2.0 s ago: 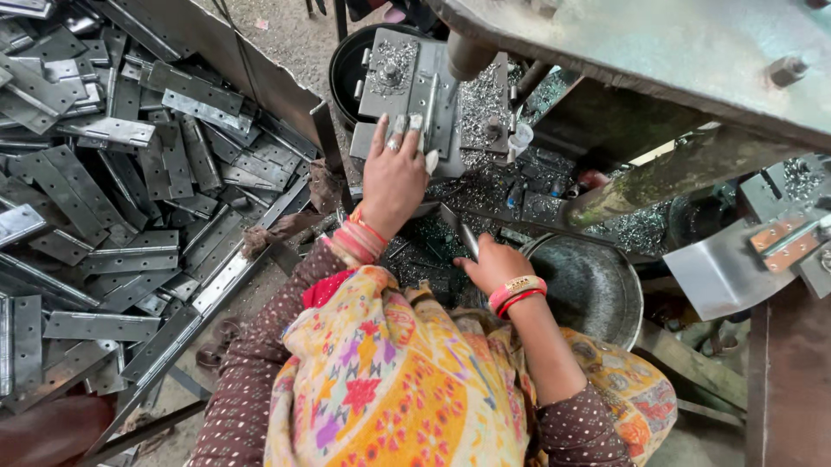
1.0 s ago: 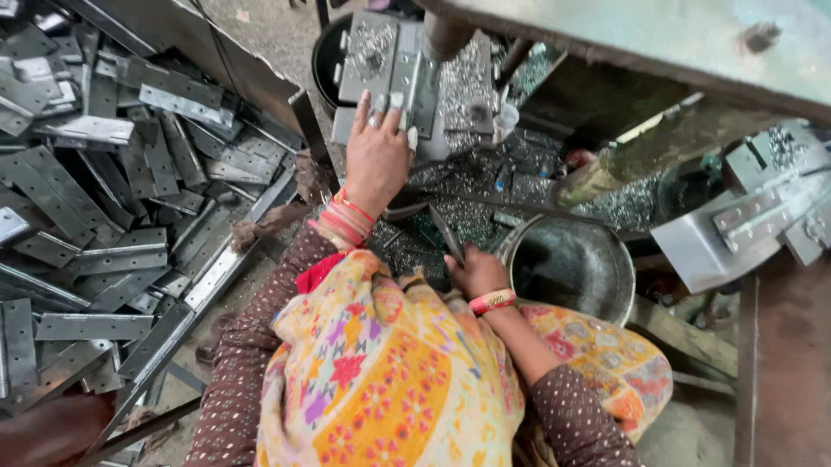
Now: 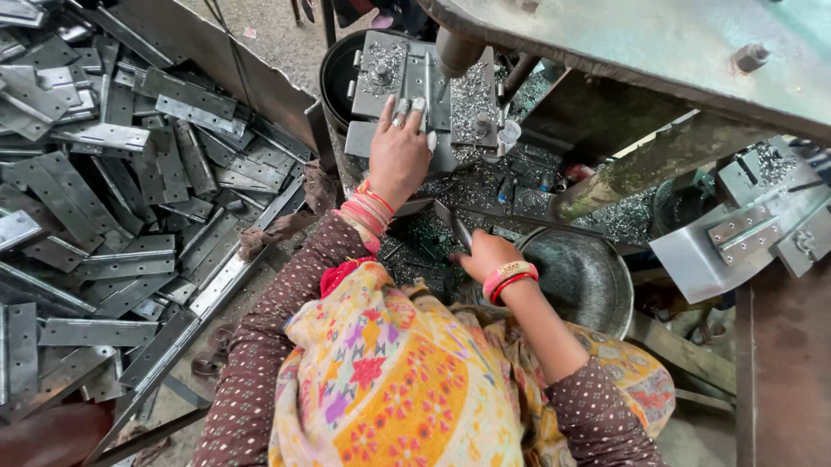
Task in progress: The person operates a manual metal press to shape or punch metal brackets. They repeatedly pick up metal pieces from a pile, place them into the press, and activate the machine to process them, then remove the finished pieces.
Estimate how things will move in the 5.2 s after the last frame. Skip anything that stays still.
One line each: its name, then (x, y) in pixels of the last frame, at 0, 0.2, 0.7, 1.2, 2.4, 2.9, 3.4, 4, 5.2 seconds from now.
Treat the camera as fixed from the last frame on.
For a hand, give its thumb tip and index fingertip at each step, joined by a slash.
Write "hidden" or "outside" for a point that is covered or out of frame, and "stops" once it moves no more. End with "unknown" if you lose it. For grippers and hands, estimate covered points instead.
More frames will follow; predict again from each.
bent metal press lever: (460, 230) (448, 241) (459, 232) hidden (452, 235) (455, 237) (445, 241) (455, 233) (451, 233)
steel hinge with holes: (426, 91) (429, 89) (422, 79) (400, 69) (410, 54) (410, 54) (410, 54) hidden hidden
steel hinge with holes: hidden hidden hidden hidden hidden (413, 138) (400, 99) (403, 105) (414, 103)
left hand: (428, 141)/(417, 145) (431, 135)/(419, 135) (419, 127)/(407, 131) (416, 142)/(410, 136) (288, 142)/(294, 122) (414, 183)/(398, 158) (394, 151)/(386, 129) (406, 144)/(381, 128) (417, 140)/(404, 141)

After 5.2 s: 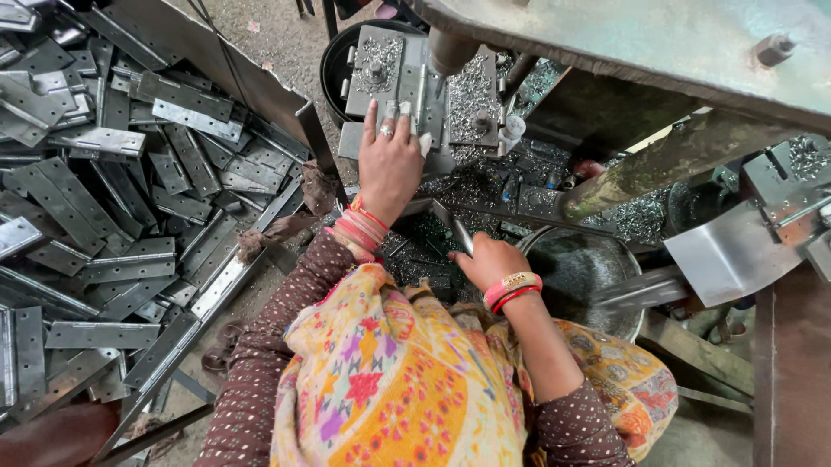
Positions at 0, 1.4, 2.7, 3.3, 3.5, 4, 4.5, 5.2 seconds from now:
steel hinge with holes: (419, 101) (422, 87) (439, 174) (414, 128) (413, 139) (421, 116) (425, 100) (421, 94)
left hand: (423, 139)/(410, 141) (425, 133)/(409, 138) (435, 168)/(416, 153) (401, 138)/(394, 126) (407, 174)/(388, 144) (424, 153)/(409, 137) (425, 140)/(408, 129) (418, 148)/(407, 147)
right hand: (454, 254)/(482, 252) (451, 269)/(474, 264) (483, 226)/(499, 219) (479, 227)/(494, 220) (476, 228)/(491, 222) (451, 267)/(472, 252) (455, 259)/(480, 250) (452, 259)/(478, 251)

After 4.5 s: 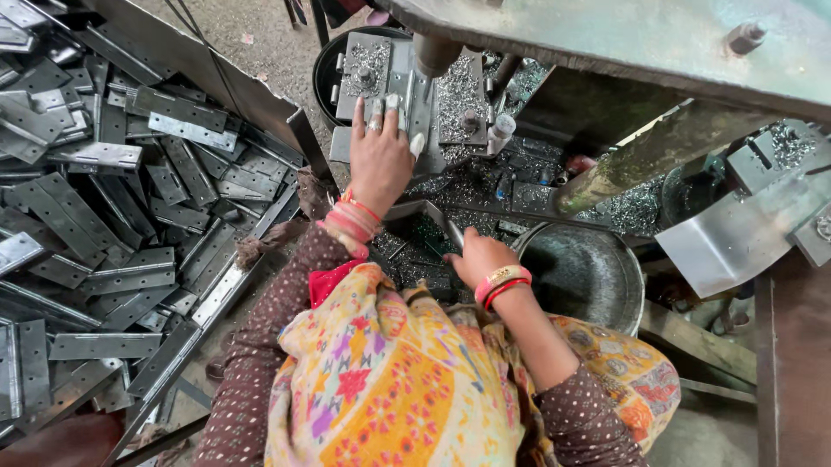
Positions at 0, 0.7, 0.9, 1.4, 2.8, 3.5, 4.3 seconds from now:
bent metal press lever: (452, 231) (449, 232) (443, 244) (450, 239) (449, 232) (447, 235) (441, 251)
steel hinge with holes: (409, 106) (405, 101) (407, 91) (407, 81) (398, 62) stops
steel hinge with holes: hidden hidden hidden hidden (107, 196) (398, 140) (401, 137)
left hand: (413, 145)/(396, 135) (407, 153)/(396, 153) (413, 145)/(403, 143) (407, 130)/(393, 136) (104, 209)/(71, 192) (394, 176)/(371, 165) (398, 175)/(389, 164)
right hand: (450, 260)/(474, 250) (446, 261)/(472, 252) (447, 271)/(466, 267) (447, 265)/(474, 258) (449, 261)/(476, 261) (447, 264)/(472, 259) (442, 279)/(461, 276)

